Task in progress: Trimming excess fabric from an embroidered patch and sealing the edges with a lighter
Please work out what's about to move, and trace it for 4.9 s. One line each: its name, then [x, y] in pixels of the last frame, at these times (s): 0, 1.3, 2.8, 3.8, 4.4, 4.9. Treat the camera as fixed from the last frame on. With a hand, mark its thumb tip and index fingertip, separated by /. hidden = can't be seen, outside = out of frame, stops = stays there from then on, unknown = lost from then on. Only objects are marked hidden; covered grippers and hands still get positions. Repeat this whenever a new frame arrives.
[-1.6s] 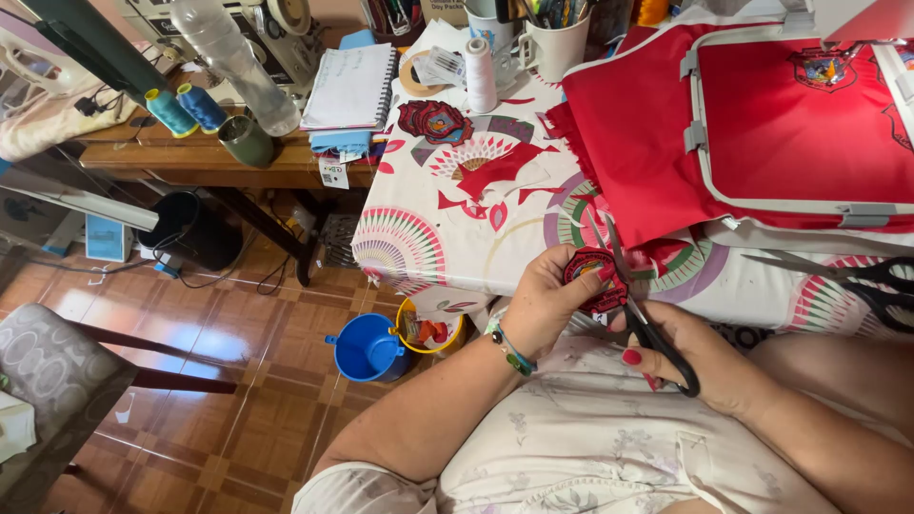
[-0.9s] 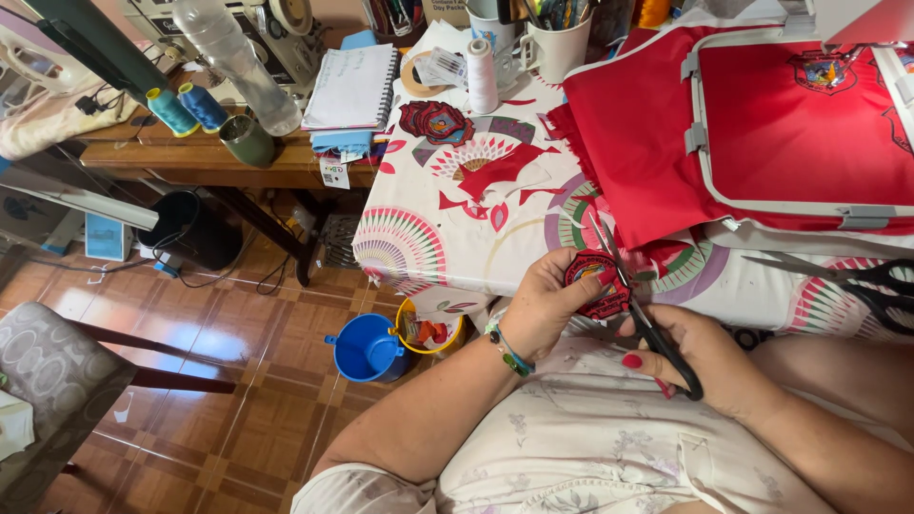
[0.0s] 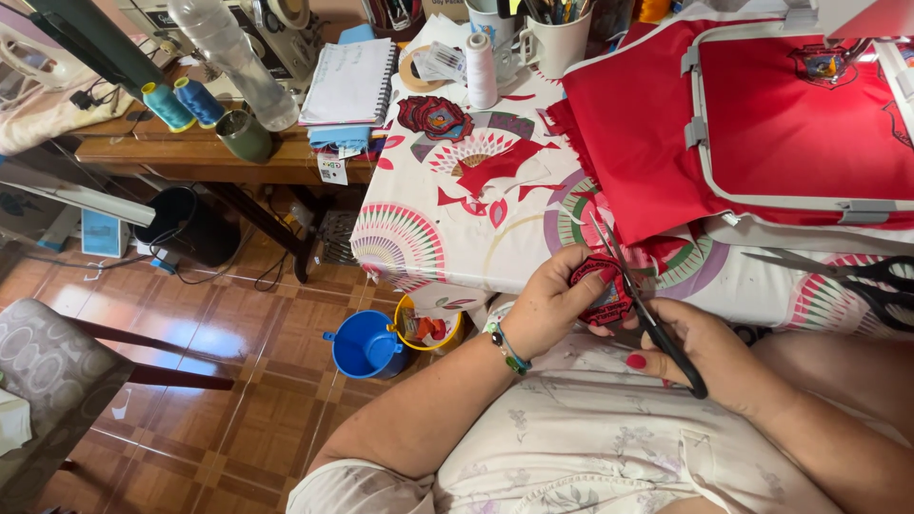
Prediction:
red embroidered patch: [601, 290] [598, 299] [592, 306] [593, 309] [597, 309] [606, 308]
left hand: [606, 275]/[609, 277] [605, 281]/[611, 289] [600, 290]/[606, 297] [602, 291]/[606, 303] [604, 284]/[608, 301] [608, 284]/[613, 297]
right hand: [630, 360]/[628, 327] [634, 370]/[631, 334] [638, 378]/[635, 344] [638, 379]/[632, 342] [635, 376]/[627, 341] [631, 363]/[622, 335]

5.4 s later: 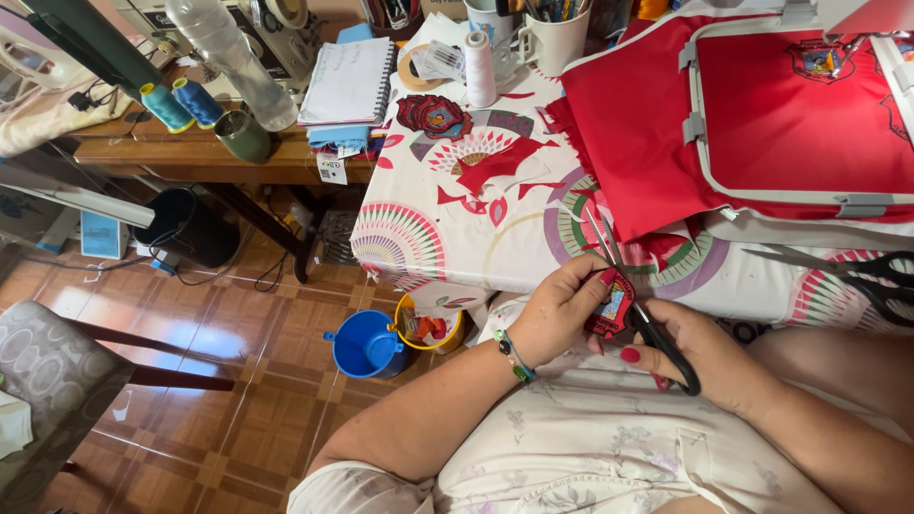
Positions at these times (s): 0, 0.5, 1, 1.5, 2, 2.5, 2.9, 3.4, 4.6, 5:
red embroidered patch: [610, 304] [602, 301] [623, 299] [630, 295] [623, 298] [629, 291] [632, 289] [569, 228] [580, 242] [582, 247]
black-handled scissors: [640, 311] [662, 287] [707, 264] [712, 264] [704, 264] [719, 268] [723, 268] [655, 296] [629, 304] [630, 304]
left hand: [610, 278]/[617, 287] [600, 276]/[611, 280] [602, 267]/[621, 303] [559, 250]/[605, 266] [619, 312]/[621, 299] [618, 311]/[612, 319] [617, 309]/[615, 317] [564, 250]/[564, 260] [576, 265]/[575, 268] [582, 269]/[588, 258]
right hand: [622, 352]/[620, 336] [640, 330]/[640, 313] [654, 320]/[664, 286] [664, 318]/[676, 283] [658, 321]/[669, 285] [666, 318]/[677, 284] [667, 318]/[679, 284] [638, 353]/[632, 317] [626, 353]/[620, 335] [627, 353]/[619, 334]

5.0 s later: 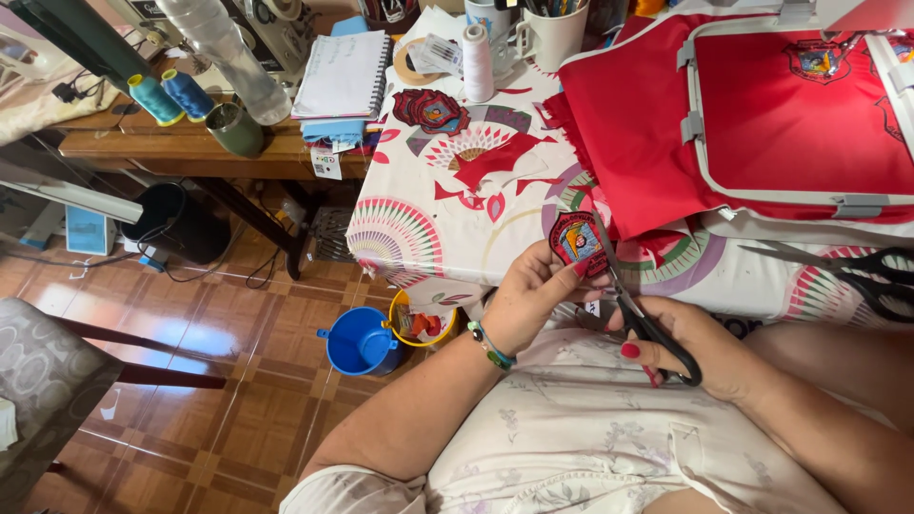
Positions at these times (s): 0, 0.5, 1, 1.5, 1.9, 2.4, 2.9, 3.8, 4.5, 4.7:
red embroidered patch: [578, 243] [577, 251] [577, 258] [579, 263] [582, 272] [591, 285] [593, 292] [608, 293] [613, 295] [614, 296]
left hand: [578, 265]/[584, 255] [594, 266]/[601, 254] [596, 271]/[599, 257] [591, 261]/[584, 239] [595, 267]/[567, 261] [599, 281]/[586, 262] [601, 272]/[598, 275] [602, 272]/[596, 279] stops
right hand: [622, 349]/[614, 330] [623, 353]/[611, 326] [622, 353]/[611, 325] [621, 355]/[614, 330] [627, 355]/[612, 329] [631, 352]/[609, 329] [628, 356]/[609, 329] [622, 339]/[627, 345] [622, 338]/[614, 332] [620, 338]/[621, 335]

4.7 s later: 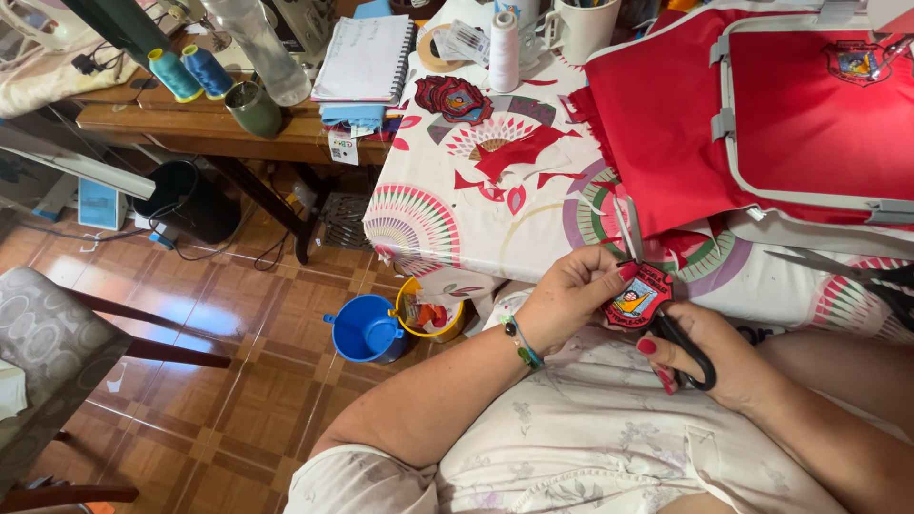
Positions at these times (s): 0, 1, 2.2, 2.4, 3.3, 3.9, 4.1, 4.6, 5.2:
red embroidered patch: [637, 297] [615, 258] [601, 248] [602, 249] [604, 251] [598, 254] [599, 255] [602, 260] [601, 267]
black-handled scissors: [651, 307] [678, 280] [641, 308] [641, 308] [639, 309] [640, 305] stops
left hand: [627, 273]/[621, 284] [600, 270]/[606, 263] [598, 257]/[606, 253] [600, 259]/[610, 252] [600, 263]/[610, 255] [607, 269]/[612, 254] [607, 270]/[613, 253] [610, 276]/[617, 262] [621, 268]/[621, 254]
right hand: [639, 339]/[639, 337] [665, 334]/[647, 304] [644, 357]/[624, 334] [643, 360]/[624, 335] [641, 363]/[623, 334] [641, 358]/[624, 332] stops

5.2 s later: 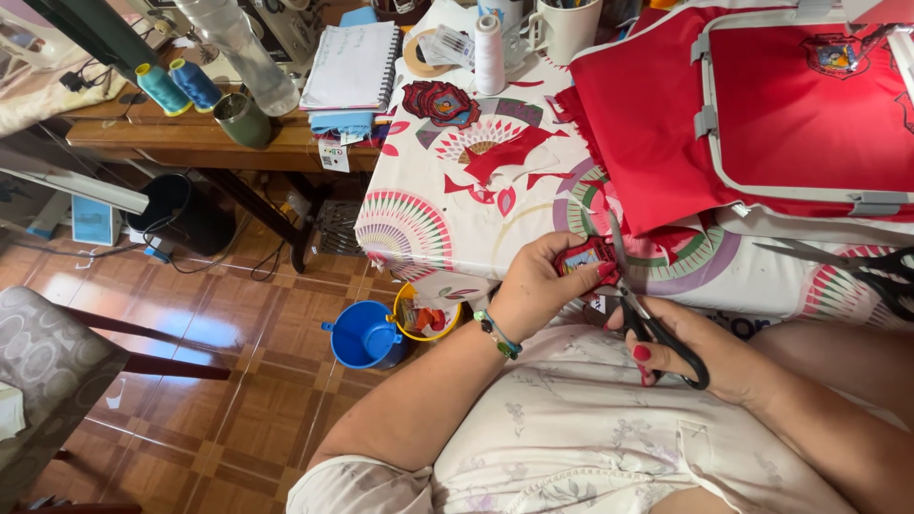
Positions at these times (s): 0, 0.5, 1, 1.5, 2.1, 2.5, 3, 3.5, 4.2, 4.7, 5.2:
red embroidered patch: [587, 266] [595, 275] [596, 283] [599, 296] [614, 300] [615, 300] [596, 284] [620, 314] [629, 305] [629, 302] [587, 270]
black-handled scissors: [627, 297] [631, 294] [628, 295] [630, 299] [631, 305] [631, 305] [655, 274] [701, 248] [715, 238] [721, 238] [669, 266]
left hand: [606, 266]/[606, 253] [605, 270]/[607, 264] [602, 263]/[603, 269] [603, 268]/[602, 275] [606, 272]/[605, 282] [604, 272]/[604, 283] [589, 265]/[593, 268] [607, 292]/[611, 302] [603, 309]/[614, 308] [598, 303]/[610, 305] [578, 273]/[587, 266]
right hand: [632, 349]/[613, 327] [632, 342]/[610, 319] [632, 346]/[609, 326] [641, 352]/[605, 317] [631, 343]/[600, 323] [630, 343]/[607, 325] [636, 331]/[638, 307] [651, 307]/[661, 266] [669, 297]/[677, 258] [668, 293]/[678, 257] [651, 323]/[645, 287]

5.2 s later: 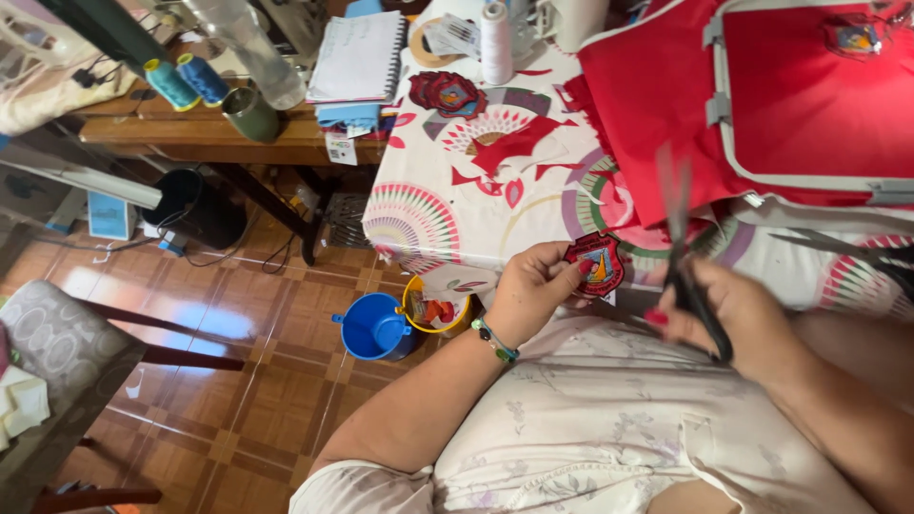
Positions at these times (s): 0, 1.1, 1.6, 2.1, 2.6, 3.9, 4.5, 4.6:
red embroidered patch: [594, 264] [577, 245] [589, 256] [593, 258] [592, 260] [594, 256] [607, 271] [607, 271]
black-handled scissors: [678, 260] [624, 306] [626, 303] [626, 301] [631, 298] [658, 284] [649, 285] [647, 285]
left hand: [585, 267]/[594, 260] [564, 249]/[571, 232] [573, 258]/[576, 236] [579, 260]/[586, 238] [578, 260]/[584, 239] [576, 263]/[585, 259] [591, 275]/[593, 280] [590, 276]/[598, 277]
right hand: [659, 318]/[653, 281] [640, 355]/[626, 347] [647, 350]/[622, 348] [661, 347]/[621, 346] [677, 341]/[622, 342] [638, 346]/[669, 294] [632, 342]/[671, 286] [631, 342]/[671, 288]

